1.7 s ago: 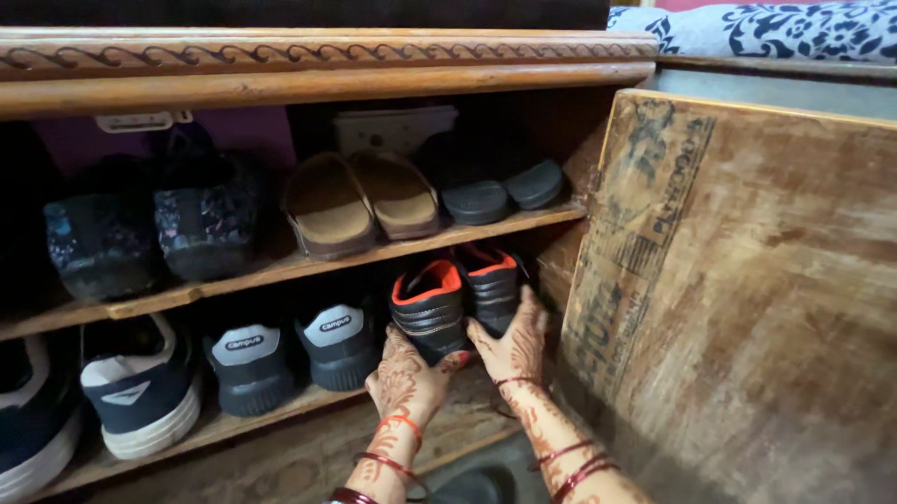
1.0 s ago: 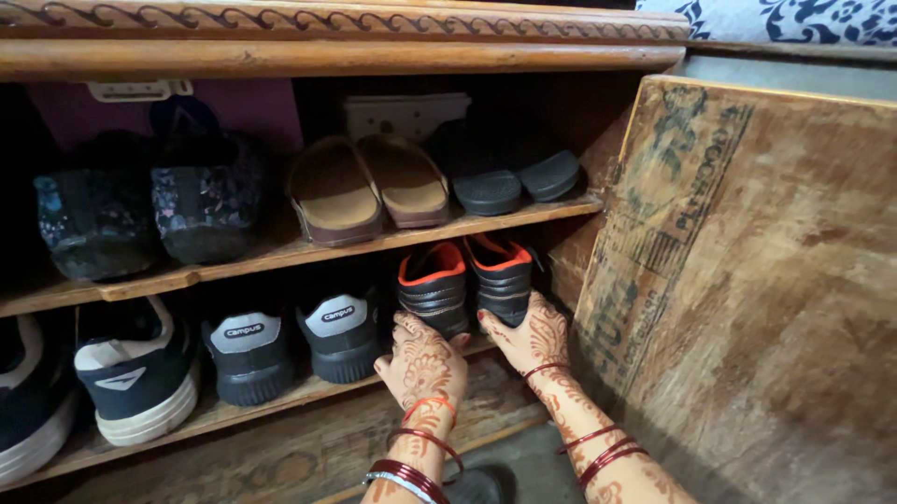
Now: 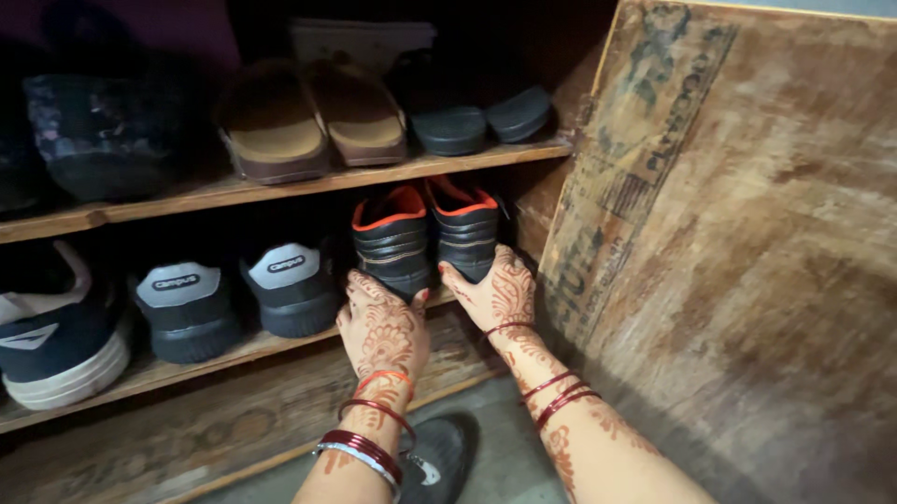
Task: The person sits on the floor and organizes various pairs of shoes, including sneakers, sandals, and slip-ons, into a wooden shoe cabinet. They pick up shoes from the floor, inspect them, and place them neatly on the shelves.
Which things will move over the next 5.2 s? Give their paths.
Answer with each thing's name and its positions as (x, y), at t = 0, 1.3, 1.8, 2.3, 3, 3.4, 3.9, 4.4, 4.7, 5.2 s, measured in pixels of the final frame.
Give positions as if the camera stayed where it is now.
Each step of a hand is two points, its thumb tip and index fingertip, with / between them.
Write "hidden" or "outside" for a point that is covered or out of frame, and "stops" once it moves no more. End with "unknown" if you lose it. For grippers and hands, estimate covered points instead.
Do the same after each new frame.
left hand: (427, 293)/(349, 271) (416, 359)/(342, 304) outside/(94, 503) outside unknown
right hand: (443, 267)/(497, 247) (466, 329)/(518, 283) outside/(381, 431) outside outside outside outside outside outside outside

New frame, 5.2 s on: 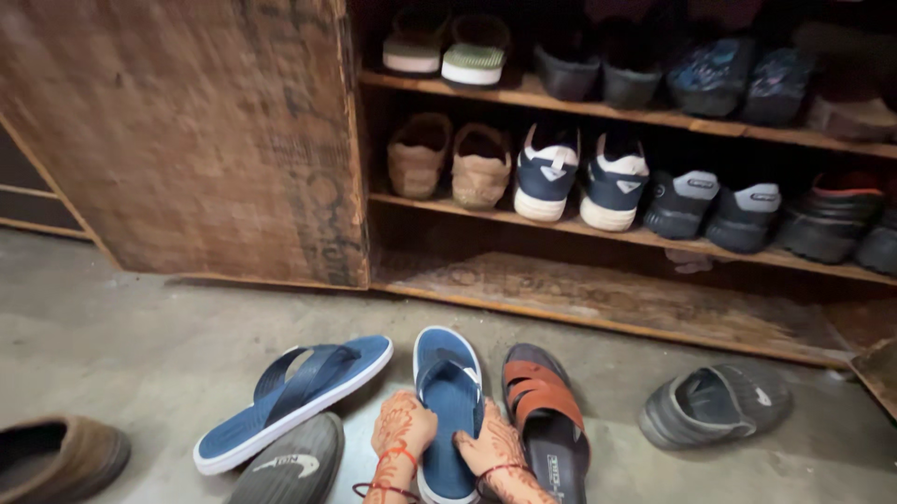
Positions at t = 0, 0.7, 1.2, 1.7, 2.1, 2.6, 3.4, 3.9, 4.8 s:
blue flip-flop with white sole: (447, 413) (455, 361) (504, 302) (498, 293) (498, 275) (497, 269) stops
left hand: (423, 412)/(416, 407) (432, 361)/(421, 359) (487, 317)/(479, 298) (470, 315)/(471, 295) (493, 322)/(476, 278) (480, 309)/(469, 278) (474, 293)/(473, 281) (484, 293)/(477, 284) (481, 296)/(474, 289)
right hand: (460, 434)/(481, 405) (478, 430)/(484, 364) (511, 358)/(528, 308) (502, 342)/(525, 307) (498, 320)/(515, 287) (501, 310)/(519, 277) (497, 302)/(519, 272) stops

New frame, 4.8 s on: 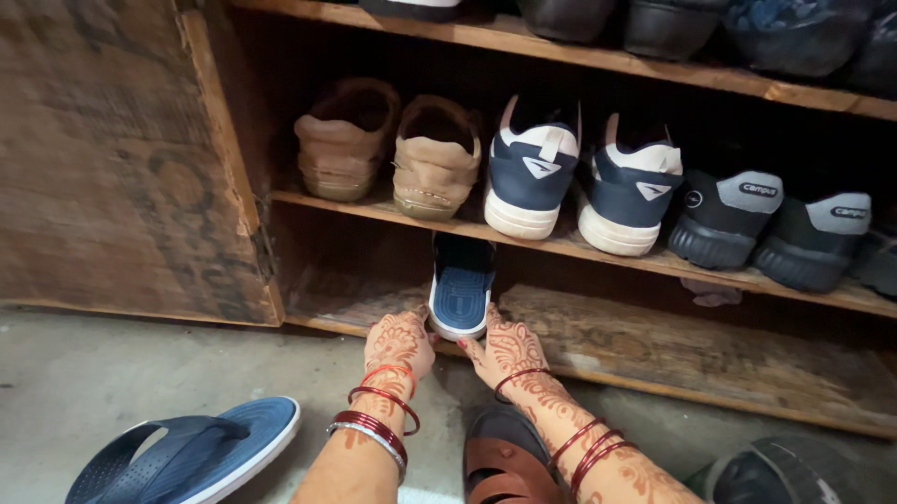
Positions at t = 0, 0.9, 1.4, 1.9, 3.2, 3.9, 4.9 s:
blue flip-flop with white sole: (182, 455) (182, 455) (182, 455) (182, 455) (197, 436) (322, 360) (352, 326)
left hand: (435, 336)/(426, 324) (424, 424)/(401, 331) outside/(118, 390) outside (74, 456)/(87, 430) (204, 365)/(224, 350) (310, 343)/(302, 319)
right hand: (462, 338)/(492, 304) (446, 410)/(512, 321) (216, 489)/(311, 356) outside/(196, 439) (116, 489)/(200, 460) (340, 331)/(383, 333) (330, 428)/(377, 323)

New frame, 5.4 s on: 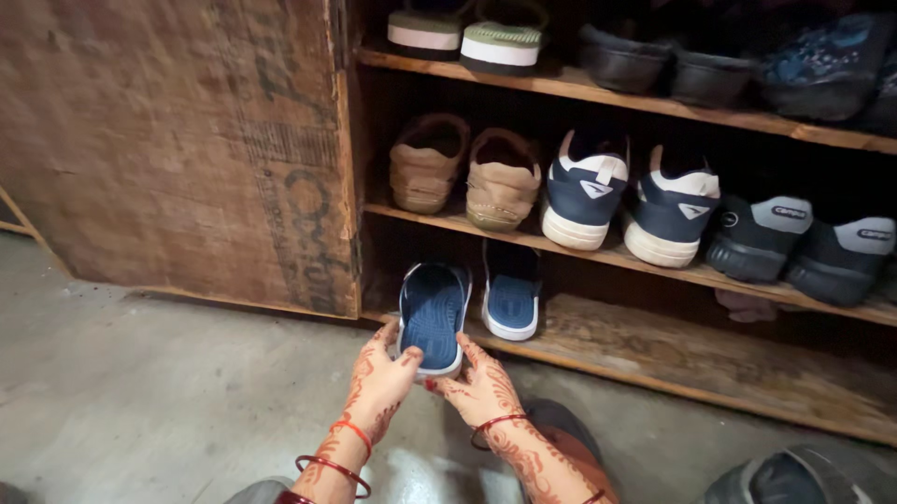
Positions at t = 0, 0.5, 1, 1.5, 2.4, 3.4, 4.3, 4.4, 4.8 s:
blue flip-flop with white sole: (512, 291) (512, 291) (509, 288) (496, 289) (484, 287) (492, 277) stops
blue flip-flop with white sole: (433, 318) (439, 287) (434, 281) (428, 271) (419, 270) (427, 262) stops
left hand: (417, 348)/(403, 318) (434, 361)/(436, 318) (440, 332)/(429, 297) (423, 321)/(417, 285) (418, 326)/(404, 285) (408, 380)/(262, 312) outside outside outside
right hand: (428, 384)/(457, 334) (438, 343)/(455, 306) (481, 325)/(507, 294) (463, 327)/(491, 300) (458, 334)/(493, 292) (440, 355)/(488, 267) outside outside outside

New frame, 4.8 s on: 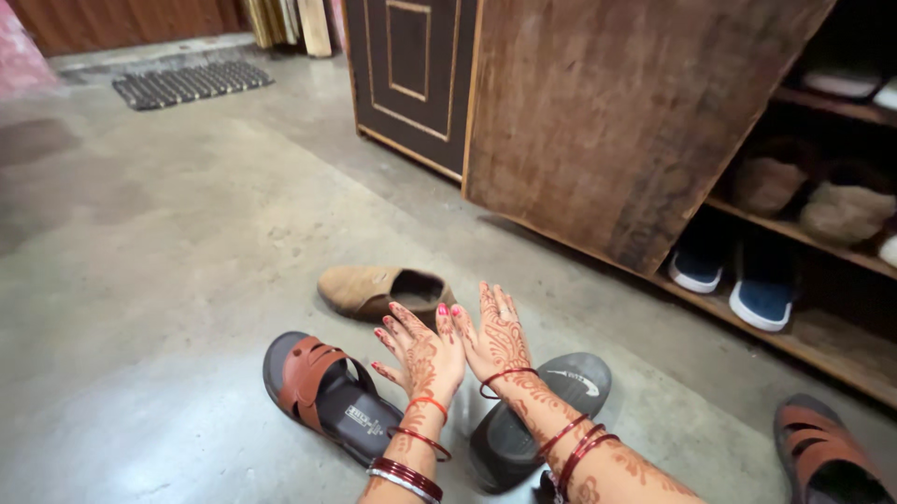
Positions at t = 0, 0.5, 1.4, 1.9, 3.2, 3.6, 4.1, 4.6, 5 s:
tan suede slip-on shoe: (383, 294) (383, 294) (451, 315) (471, 295) outside outside outside outside outside
left hand: (445, 310)/(390, 304) (424, 304)/(375, 339) (452, 342)/(439, 328) (459, 332)/(446, 307) outside/(869, 392) outside outside/(890, 400) outside/(889, 369) outside
right hand: (456, 313)/(487, 282) (459, 330)/(479, 306) (462, 341)/(483, 332) (489, 332)/(501, 319) outside outside outside outside outside

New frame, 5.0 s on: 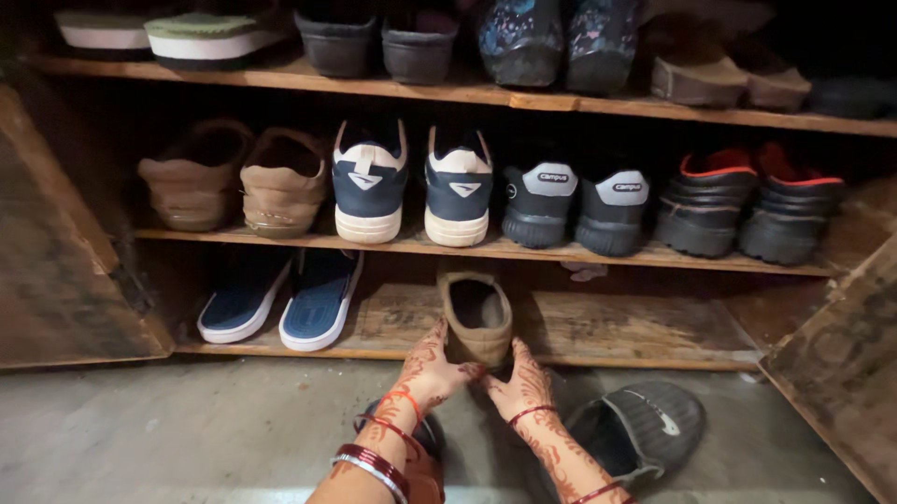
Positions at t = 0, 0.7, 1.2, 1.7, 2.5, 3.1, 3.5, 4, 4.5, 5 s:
left hand: (483, 368)/(442, 314) (462, 360)/(447, 319) (454, 363)/(446, 323) (448, 376)/(435, 347) (240, 424)/(167, 353) unknown
right hand: (479, 376)/(521, 338) (469, 356)/(512, 332) (470, 352)/(509, 335) (481, 399)/(504, 352) (308, 389)/(359, 317) outside unknown

